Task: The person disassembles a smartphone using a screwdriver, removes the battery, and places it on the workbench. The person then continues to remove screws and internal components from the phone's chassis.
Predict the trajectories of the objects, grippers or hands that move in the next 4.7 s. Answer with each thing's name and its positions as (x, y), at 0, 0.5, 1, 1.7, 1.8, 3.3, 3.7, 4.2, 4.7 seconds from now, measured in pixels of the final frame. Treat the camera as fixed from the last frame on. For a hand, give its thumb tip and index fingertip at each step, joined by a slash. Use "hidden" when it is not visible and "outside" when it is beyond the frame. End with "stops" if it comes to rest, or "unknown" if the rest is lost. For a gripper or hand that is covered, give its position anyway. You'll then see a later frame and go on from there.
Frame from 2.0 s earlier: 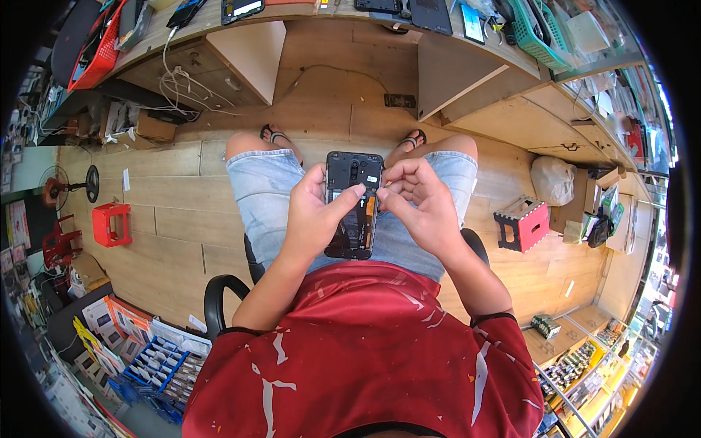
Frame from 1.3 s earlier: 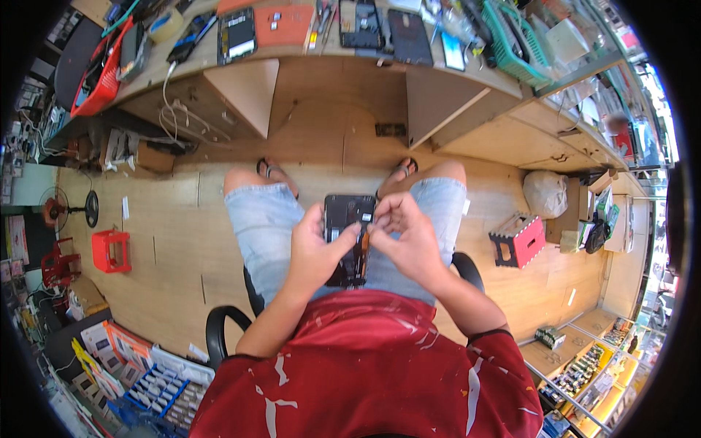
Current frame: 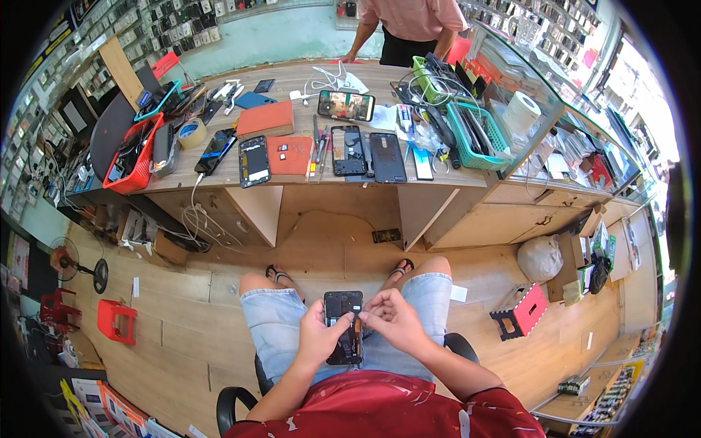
opened black smartphone: (344, 327) (350, 321) (357, 321) (357, 322) (357, 321) hidden (359, 322) stops
left hand: (350, 314)/(344, 305) (358, 308)/(352, 299) (366, 307)/(360, 300) stops
right hand: (362, 316)/(373, 304) (397, 302)/(402, 302) stops

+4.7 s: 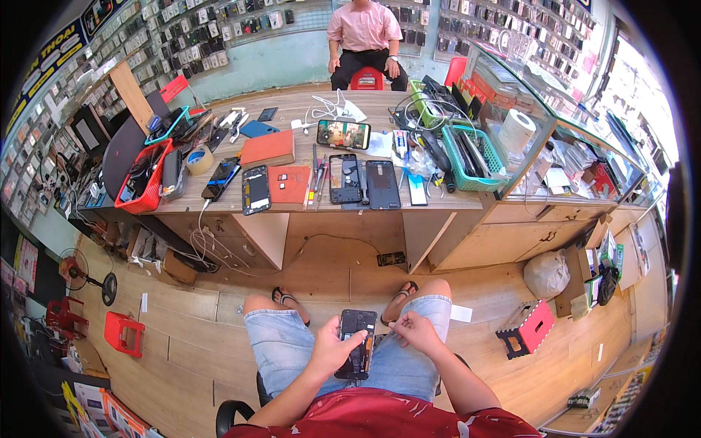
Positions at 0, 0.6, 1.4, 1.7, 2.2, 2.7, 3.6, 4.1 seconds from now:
opened black smartphone: (356, 345) (355, 345) (348, 348) (293, 355) (303, 372) (302, 364) (336, 343) (346, 339)
left hand: (364, 331)/(360, 324) (364, 332)/(361, 324) (355, 334)/(351, 325) (296, 340)/(290, 329) (304, 357)/(298, 347) (307, 347)/(303, 339) (345, 329)/(344, 323) (354, 323)/(351, 314)
right hand: (391, 324)/(399, 327) (390, 324)/(398, 327) (390, 321)/(398, 322) (465, 286)/(456, 293) (481, 287)/(469, 290) (468, 284)/(454, 288) (449, 302)/(453, 311) (450, 297)/(452, 305)

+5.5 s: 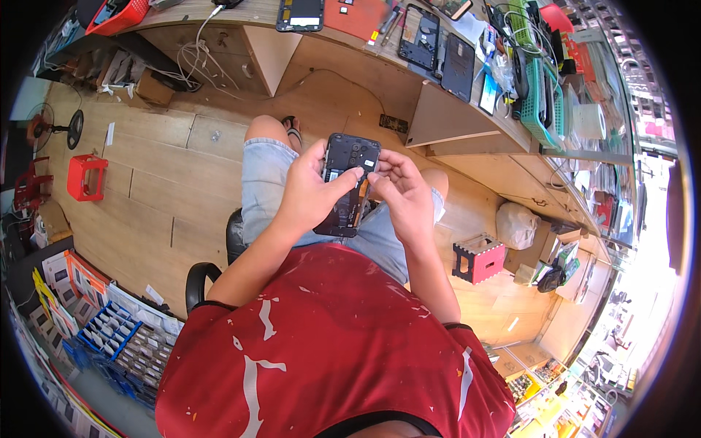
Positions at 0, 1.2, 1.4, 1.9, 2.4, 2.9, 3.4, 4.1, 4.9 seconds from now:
opened black smartphone: (346, 185) (352, 190) (354, 192) (351, 197) (349, 199) stops
left hand: (357, 171)/(354, 153) (370, 180)/(368, 163) (371, 182)/(369, 164) (367, 187)/(364, 171) (365, 189)/(362, 173) stops
right hand: (371, 179)/(374, 154) (373, 181)/(381, 166) (376, 182)/(384, 167) (372, 188)/(378, 173) (369, 189)/(376, 175) (368, 193)/(375, 178) (369, 188)/(376, 174) (368, 195)/(375, 178) (369, 195)/(375, 178)

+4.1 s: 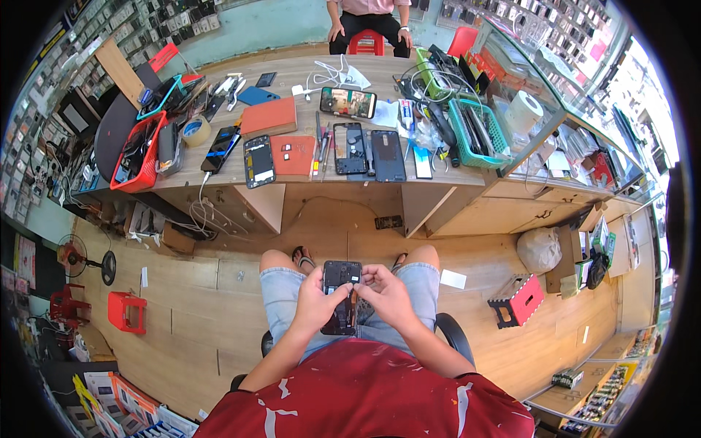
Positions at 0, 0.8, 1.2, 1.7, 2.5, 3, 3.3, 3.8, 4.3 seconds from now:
opened black smartphone: (341, 299) (340, 296) (333, 296) (325, 297) (328, 297) (332, 301) stops
dark gray precision screwdriver: (369, 158) (369, 158) (369, 158) (369, 158) (367, 145) (421, 128) (412, 146) (400, 159) (398, 156)
left hand: (350, 283)/(345, 271) (347, 283)/(343, 270) (340, 283)/(335, 270) (332, 283)/(327, 271) (334, 283)/(328, 272) (340, 287)/(333, 275) stops
right hand: (356, 285)/(359, 269) (356, 284)/(358, 270) (366, 239)/(369, 233) (375, 173)/(382, 167) (369, 157)/(377, 154) (431, 103)/(419, 110) (404, 147)/(407, 145) (407, 163)/(407, 162) (400, 157)/(406, 153)

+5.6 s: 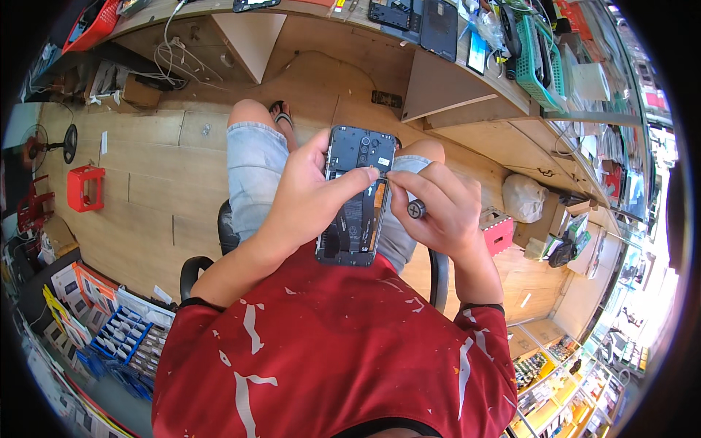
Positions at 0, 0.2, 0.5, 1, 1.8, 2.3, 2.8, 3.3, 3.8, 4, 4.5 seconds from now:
dark gray precision screwdriver: (407, 199) (406, 200) (405, 199) (405, 201) (404, 202) (395, 209) (395, 214) (391, 213) (391, 214) (392, 211) (388, 206)
right hand: (399, 186)/(399, 176) (399, 187)/(397, 175) (400, 189)/(395, 174) (400, 187)/(392, 172) (398, 188)/(387, 173) (393, 204)/(384, 173) (396, 211)/(385, 174) (399, 212)/(383, 174) (397, 212)/(382, 173) (395, 214)/(382, 173) (394, 206)/(380, 170)

